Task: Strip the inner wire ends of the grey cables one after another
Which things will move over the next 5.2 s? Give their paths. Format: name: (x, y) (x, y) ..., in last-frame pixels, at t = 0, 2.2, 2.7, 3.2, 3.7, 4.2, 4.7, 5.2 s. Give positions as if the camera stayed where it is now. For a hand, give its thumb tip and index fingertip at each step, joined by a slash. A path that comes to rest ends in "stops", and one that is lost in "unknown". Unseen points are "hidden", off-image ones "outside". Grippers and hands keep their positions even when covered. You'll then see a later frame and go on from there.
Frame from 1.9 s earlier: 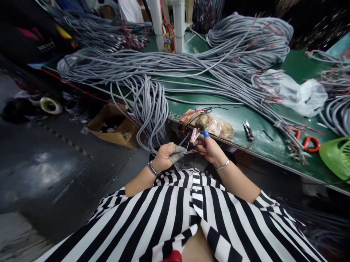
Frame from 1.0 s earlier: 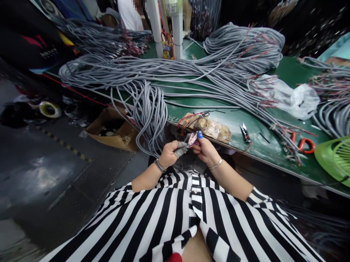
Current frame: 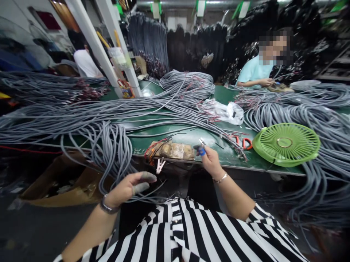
bunch of grey cables: hidden hidden outside (122, 209) (138, 207) (140, 208) (63, 252) (138, 201)
right hand: (198, 150)/(196, 154) (206, 144)/(205, 144) (206, 146)/(207, 146) (158, 189)/(156, 183) (138, 194)/(140, 193) (156, 191)/(156, 189) (179, 175)/(178, 172) (144, 198)/(146, 196)

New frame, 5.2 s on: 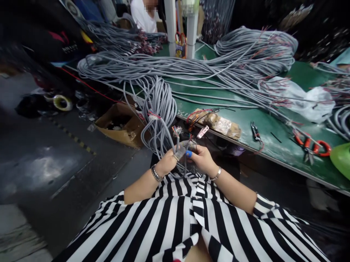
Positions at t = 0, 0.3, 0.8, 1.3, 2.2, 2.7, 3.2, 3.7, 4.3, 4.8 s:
bunch of grey cables: (178, 153) (180, 150) (178, 153) (173, 154) (175, 156) (172, 156) (180, 165) (183, 142) (186, 140) (186, 143)
left hand: (186, 148)/(191, 146) (186, 147)/(186, 153) (188, 153)/(183, 155) (180, 148)/(180, 151) (183, 152)/(181, 156) (178, 150)/(179, 153) (188, 167)/(186, 173) (192, 140)/(192, 141) (196, 139)/(194, 142) (197, 142)/(196, 146)
right hand: (185, 152)/(184, 153) (186, 152)/(187, 151) (191, 150)/(192, 139) (191, 149)/(195, 154) (192, 148)/(194, 155) (190, 155)/(189, 145) (196, 159)/(200, 163) (213, 129)/(208, 139) (208, 124)/(206, 135) (211, 126)/(207, 138)

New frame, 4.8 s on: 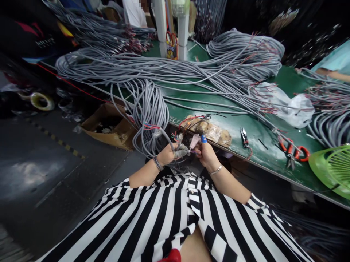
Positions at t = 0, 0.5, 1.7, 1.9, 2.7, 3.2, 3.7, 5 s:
bunch of grey cables: (178, 153) (174, 159) (174, 164) (174, 163) (177, 163) (177, 160) (181, 166) (167, 167)
left hand: (188, 153)/(188, 155) (181, 160)/(182, 159) (182, 163)/(183, 166) (182, 161)/(184, 166) (188, 163)/(183, 164) (187, 160)/(182, 162) (184, 173)/(186, 173) (171, 167)/(173, 166)
right hand: (202, 135)/(199, 146) (202, 135)/(195, 146) (202, 143)/(193, 152) (192, 155)/(191, 155) (188, 165)/(189, 153) (190, 158)/(192, 156) (193, 163)/(192, 163) (180, 169)/(180, 164)

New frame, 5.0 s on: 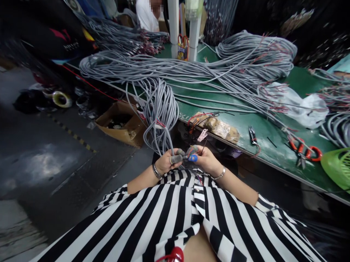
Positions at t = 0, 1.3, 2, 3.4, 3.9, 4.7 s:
bunch of grey cables: (178, 157) (183, 153) (175, 153) (183, 156) (185, 141) (190, 142)
left hand: (181, 157)/(182, 158) (190, 161)/(189, 159) (180, 153)/(180, 155) (188, 161)/(189, 159) (192, 143)/(192, 141) (197, 147)/(195, 145)
right hand: (190, 158)/(190, 156) (197, 153)/(204, 158) (197, 157)/(190, 148) (199, 146)/(205, 153) (206, 131)/(206, 139) (209, 128)/(201, 138)

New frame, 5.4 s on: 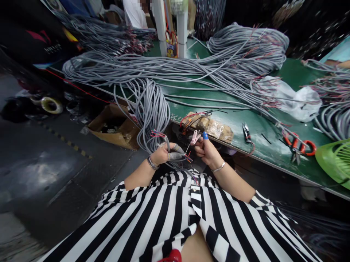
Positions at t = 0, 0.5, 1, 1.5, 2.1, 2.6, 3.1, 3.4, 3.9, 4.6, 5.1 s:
bunch of grey cables: (176, 154) (179, 151) (180, 158) (183, 158) (186, 158) (183, 163) (180, 149) (182, 147) (185, 147) (180, 159) (180, 148)
left hand: (182, 156)/(182, 154) (186, 154)/(185, 151) (188, 163)/(188, 168) (188, 158)/(187, 163) (188, 158)/(187, 161) (185, 164)/(186, 169) (184, 150)/(185, 149) (186, 147)/(186, 147) (189, 148)/(189, 148) (184, 159)/(184, 159) (185, 149)/(184, 147)
right hand: (203, 131)/(195, 141) (196, 143)/(192, 153) (193, 156)/(196, 156) (189, 159)/(191, 156) (196, 156)/(194, 157) (198, 159)/(199, 159) (202, 137)/(200, 146) (199, 133)/(199, 141) (200, 129)/(198, 139) (205, 134)/(197, 146) (198, 130)/(196, 139)

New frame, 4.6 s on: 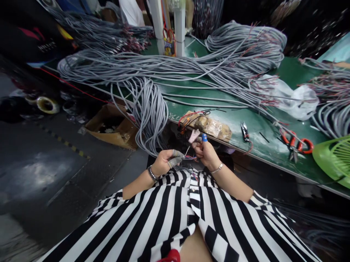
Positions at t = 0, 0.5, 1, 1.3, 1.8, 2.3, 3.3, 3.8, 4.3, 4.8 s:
small metal snips: (245, 132) (245, 132) (245, 132) (245, 132) (245, 132) (247, 128) (252, 128) (249, 129) (248, 132) (250, 135)
bunch of grey cables: (178, 159) (179, 147) (183, 145) (183, 149) (178, 162) hidden hidden hidden hidden hidden
bunch of grey cables: hidden hidden hidden hidden hidden (193, 94) (183, 28) (154, 84) (115, 157) (184, 159)
left hand: (183, 159)/(183, 159) (183, 148)/(183, 146) (187, 147)/(186, 146) (187, 151)/(186, 149) (182, 157)/(185, 152) (202, 100)/(199, 92) (192, 34)/(182, 40) unknown
right hand: (203, 133)/(195, 145) (197, 129)/(195, 138) (197, 129)/(193, 136) (201, 131)/(193, 140) (227, 140)/(221, 145) (250, 132)/(243, 135) (247, 133)/(242, 136) (246, 134)/(243, 138) (242, 135)/(240, 138) (209, 156)/(205, 157)

